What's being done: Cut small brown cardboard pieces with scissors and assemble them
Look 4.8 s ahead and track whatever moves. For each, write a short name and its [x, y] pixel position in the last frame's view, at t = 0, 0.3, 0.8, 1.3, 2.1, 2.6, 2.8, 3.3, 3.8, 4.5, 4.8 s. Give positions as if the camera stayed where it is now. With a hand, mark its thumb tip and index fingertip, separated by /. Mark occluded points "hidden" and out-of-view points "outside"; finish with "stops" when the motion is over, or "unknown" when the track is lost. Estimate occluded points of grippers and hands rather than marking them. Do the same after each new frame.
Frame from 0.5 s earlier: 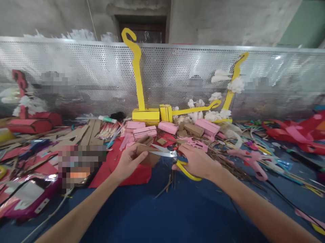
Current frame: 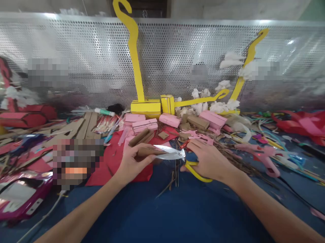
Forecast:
scissors with yellow and red handles: [182, 155] [184, 154] [185, 152] [183, 155] [180, 157] [182, 154] [181, 154] [181, 157] [181, 157] [181, 151] [185, 148]
left hand: [154, 155]/[155, 151] [157, 155]/[158, 153] [158, 155]/[162, 151] [158, 157]/[163, 155] [157, 158]/[160, 155] [160, 157]/[163, 154] [160, 158]/[163, 154] [160, 160]/[162, 156] [159, 160]/[162, 156] [160, 158]/[161, 154] [159, 157]/[161, 153]
right hand: [182, 164]/[186, 152] [184, 164]/[189, 150] [185, 161]/[189, 146] [184, 162]/[187, 151] [181, 163]/[188, 157] [182, 161]/[188, 147] [182, 162]/[187, 147] [180, 166]/[187, 153] [180, 166]/[187, 156] [180, 159]/[189, 152] [184, 158]/[190, 145]

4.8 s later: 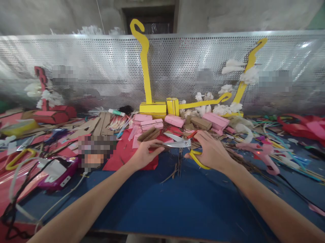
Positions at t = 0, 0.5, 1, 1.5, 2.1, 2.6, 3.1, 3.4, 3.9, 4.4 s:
scissors with yellow and red handles: [187, 143] [179, 156] [181, 155] [190, 139] [187, 140] [190, 140] [186, 143] [184, 146] [187, 141] [185, 143]
small brown cardboard piece: [159, 146] [158, 155] [157, 155] [162, 151] [164, 144] [160, 145] [158, 142] [160, 146] [156, 146] [157, 149]
left hand: [164, 149]/[166, 147] [165, 157]/[172, 153] [166, 156]/[172, 152] [162, 157]/[176, 146] [169, 157]/[160, 128] [159, 140]/[159, 134] [158, 138]/[157, 133] [163, 145]/[162, 134] [158, 141]/[159, 134] [160, 142]/[161, 138]
right hand: [186, 152]/[192, 141] [180, 161]/[185, 152] [182, 156]/[189, 156] [185, 146]/[192, 139] [183, 148]/[188, 141] [184, 147]/[189, 146] [183, 152]/[191, 149] [182, 153]/[186, 145] [184, 149]/[188, 141] [183, 152]/[186, 143]

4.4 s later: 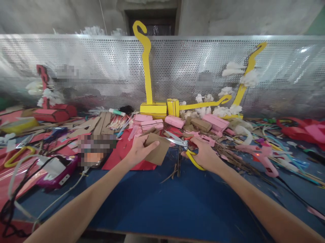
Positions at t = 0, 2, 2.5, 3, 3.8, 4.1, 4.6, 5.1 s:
scissors with yellow and red handles: [185, 144] [185, 147] stops
right hand: [183, 152]/[186, 144] [182, 156]/[192, 154] [181, 160]/[186, 151] [182, 157]/[191, 154] [181, 160]/[188, 153] [181, 160]/[188, 154] [180, 161]/[190, 157] [182, 161]/[188, 146]

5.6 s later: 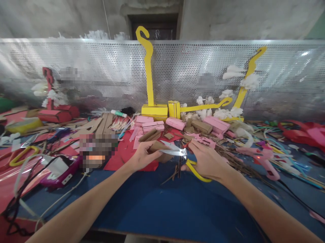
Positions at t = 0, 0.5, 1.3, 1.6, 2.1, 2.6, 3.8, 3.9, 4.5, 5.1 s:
scissors with yellow and red handles: [183, 153] [184, 156] [185, 143] [186, 146] [183, 152] [184, 150] [183, 153] [183, 154] [184, 148] [186, 143]
small brown cardboard piece: [161, 151] [162, 151] [163, 151] [163, 149] [161, 150] [163, 150] [158, 152] [157, 152] [160, 147] [169, 148]
right hand: [181, 167]/[187, 148] [178, 167]/[188, 158] [183, 153]/[191, 150] [184, 162]/[186, 144] [181, 166]/[186, 149] [181, 162]/[190, 158] [180, 163]/[189, 154] [181, 163]/[189, 154] [182, 158]/[189, 146] [183, 149]/[187, 147]

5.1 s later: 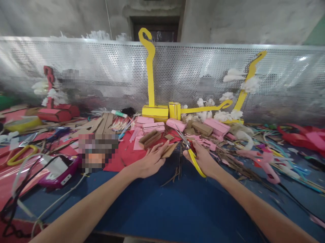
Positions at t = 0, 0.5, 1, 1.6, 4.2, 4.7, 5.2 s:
scissors with yellow and red handles: [187, 144] [186, 148] [187, 148] [187, 147] [185, 154] stops
small brown cardboard piece: [170, 150] [172, 153] [168, 152] [158, 149] hidden [161, 153] hidden
left hand: [166, 158]/[170, 142] [174, 169]/[178, 145] [175, 168]/[169, 136] [164, 146]/[160, 135] unknown
right hand: [183, 150]/[187, 149] [187, 155]/[184, 166] [185, 156]/[184, 161] [183, 156]/[192, 155] [182, 165]/[191, 158] [182, 162]/[194, 160] [184, 163]/[187, 152]

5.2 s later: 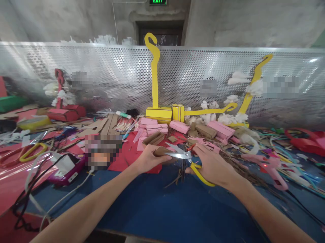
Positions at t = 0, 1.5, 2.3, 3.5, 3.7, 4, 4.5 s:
scissors with yellow and red handles: [188, 156] [186, 157] [190, 160] [197, 146] [194, 148] stops
small brown cardboard piece: hidden [164, 153] [162, 154] [159, 140] [158, 140] [163, 143] [165, 145]
right hand: [188, 166]/[191, 154] [187, 165]/[190, 153] [190, 168]/[193, 158] [193, 152]/[197, 149] [190, 155]/[194, 150] [189, 154]/[196, 154] [190, 153]/[196, 154]

